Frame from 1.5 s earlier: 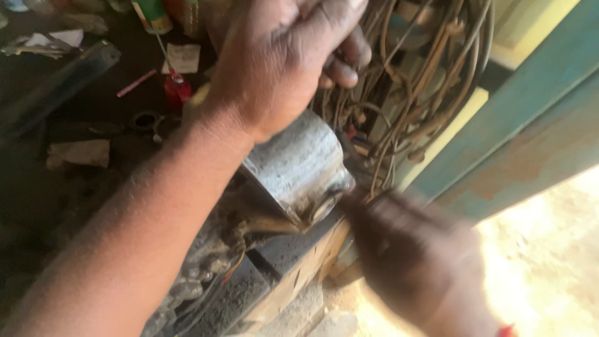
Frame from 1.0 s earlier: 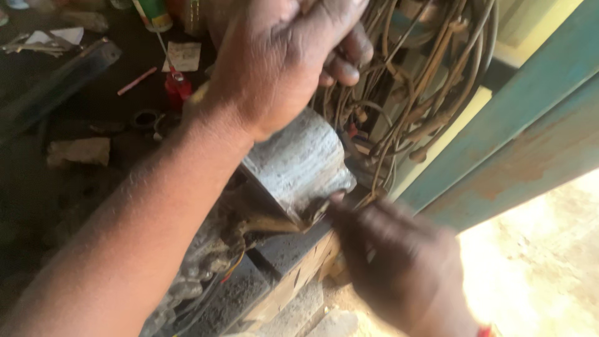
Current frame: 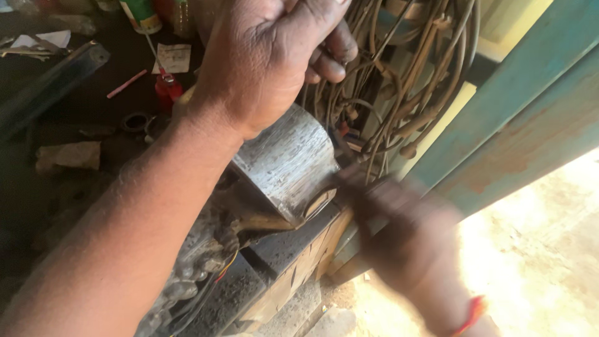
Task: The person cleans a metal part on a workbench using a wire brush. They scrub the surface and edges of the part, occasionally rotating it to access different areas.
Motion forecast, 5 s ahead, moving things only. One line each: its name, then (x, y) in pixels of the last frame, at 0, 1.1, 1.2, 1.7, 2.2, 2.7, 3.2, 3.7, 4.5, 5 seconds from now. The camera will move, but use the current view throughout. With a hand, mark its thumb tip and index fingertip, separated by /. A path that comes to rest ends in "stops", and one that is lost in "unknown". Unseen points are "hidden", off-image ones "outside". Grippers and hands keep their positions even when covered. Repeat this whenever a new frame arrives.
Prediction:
small flat metal scraper blade: (344, 185) (309, 197) (319, 200) (319, 205) (313, 213) (316, 224) (321, 222) (319, 223) (310, 212) (291, 210)
left hand: outside/(350, 13) outside outside outside/(347, 25) outside/(350, 25) outside/(353, 35) (336, 3)/(345, 36) (331, 10)/(340, 42) (334, 10)/(343, 43) outside/(341, 42)
right hand: (349, 202)/(338, 178) (311, 211)/(310, 182) (326, 209)/(325, 183) (313, 214)/(318, 210) (326, 211)/(324, 207) (316, 228)/(317, 218) (323, 222)/(324, 215) (321, 238)/(320, 224) (326, 217)/(332, 212) (299, 208)/(298, 200)

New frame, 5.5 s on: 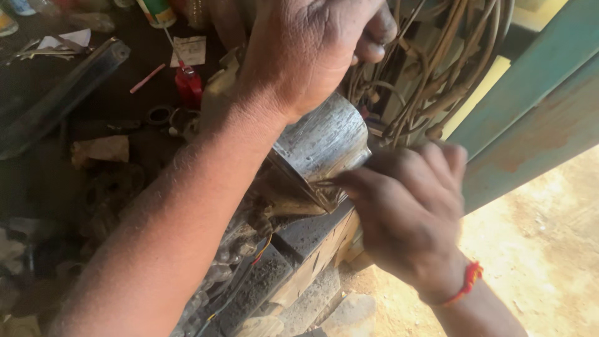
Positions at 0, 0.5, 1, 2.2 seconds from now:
small flat metal scraper blade: (328, 183) (351, 194) (340, 195) (342, 196)
left hand: outside/(382, 26) outside/(381, 17) outside/(382, 31) (378, 4)/(381, 28)

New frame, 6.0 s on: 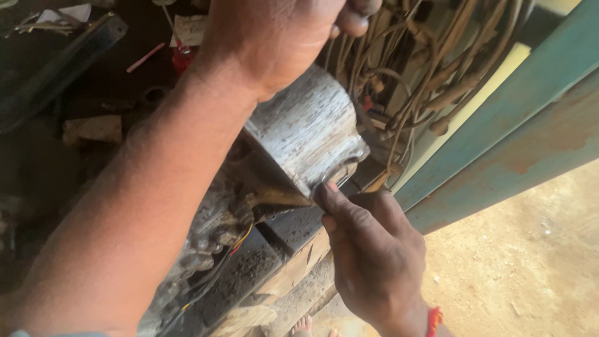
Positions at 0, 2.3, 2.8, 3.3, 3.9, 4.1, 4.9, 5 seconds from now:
small flat metal scraper blade: (322, 197) (320, 213) (333, 203) (357, 183) (336, 199) (337, 198) (343, 194) (376, 166)
right hand: (331, 218)/(330, 193) (332, 234)/(335, 214) (341, 221)/(343, 209) (365, 202)/(363, 186) (354, 216)/(346, 192) (370, 205)/(362, 196) (373, 206)/(363, 196) (395, 166)/(384, 168)

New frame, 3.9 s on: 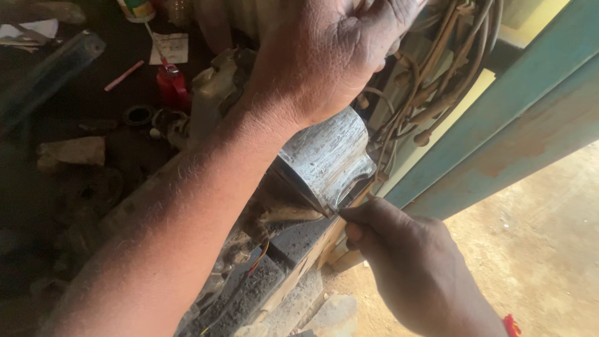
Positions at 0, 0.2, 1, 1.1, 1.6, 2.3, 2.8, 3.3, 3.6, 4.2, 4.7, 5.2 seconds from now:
small flat metal scraper blade: (339, 213) (340, 212) (346, 209) (376, 183) (391, 177) (354, 201) (328, 191) (328, 190) (315, 199) (327, 194) (326, 195) (332, 193)
left hand: outside/(398, 31) outside/(395, 36) outside/(397, 29) outside/(396, 35) outside/(401, 31) outside/(396, 43) outside/(387, 45) outside/(389, 34) (403, 2)/(392, 28) outside/(395, 25) (401, 3)/(380, 42) outside/(394, 28)
right hand: (357, 230)/(347, 206) (373, 219)/(365, 211) (374, 219)/(363, 211) (394, 183)/(383, 185) (400, 182)/(395, 171) (364, 218)/(352, 205) (351, 195)/(340, 185) (346, 197)/(341, 189) (330, 209)/(334, 202) (333, 205)/(343, 196) (352, 208)/(353, 207) (344, 203)/(338, 196)

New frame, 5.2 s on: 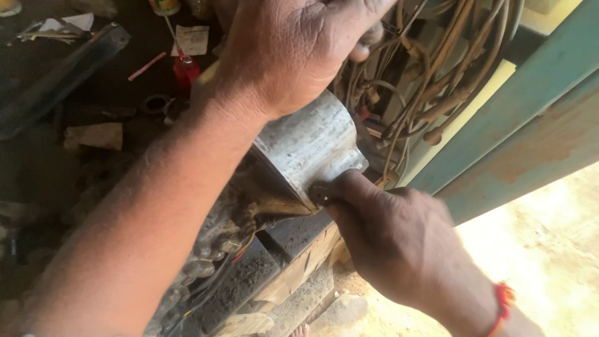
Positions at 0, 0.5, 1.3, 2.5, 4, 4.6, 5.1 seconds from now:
small flat metal scraper blade: (321, 194) (321, 199) (323, 191) (376, 202) (598, 50) (585, 54) (590, 65)
left hand: outside/(379, 21) outside/(382, 20) outside/(382, 15) (400, 0)/outside outside outside outside
right hand: (333, 204)/(328, 197) (343, 206)/(335, 202) (337, 202)/(340, 198) (374, 219)/(379, 192) (598, 71)/(499, 116) (575, 76)/(496, 111) outside/(517, 122)

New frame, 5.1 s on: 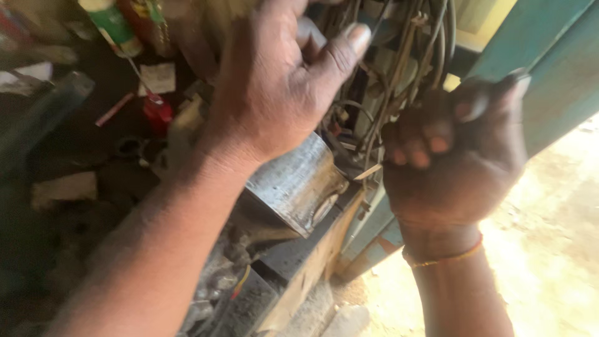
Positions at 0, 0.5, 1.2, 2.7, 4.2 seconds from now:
small flat metal scraper blade: (510, 79) (483, 164) (347, 189) (333, 167) (361, 187)
left hand: (353, 33)/outside (332, 23)/outside (297, 3)/outside (283, 19)/(290, 31) (281, 31)/(290, 40)
right hand: (536, 86)/(462, 131) (501, 161)/(466, 182) (347, 202)/(343, 172) (347, 189)/(345, 162) (367, 191)/(361, 163)

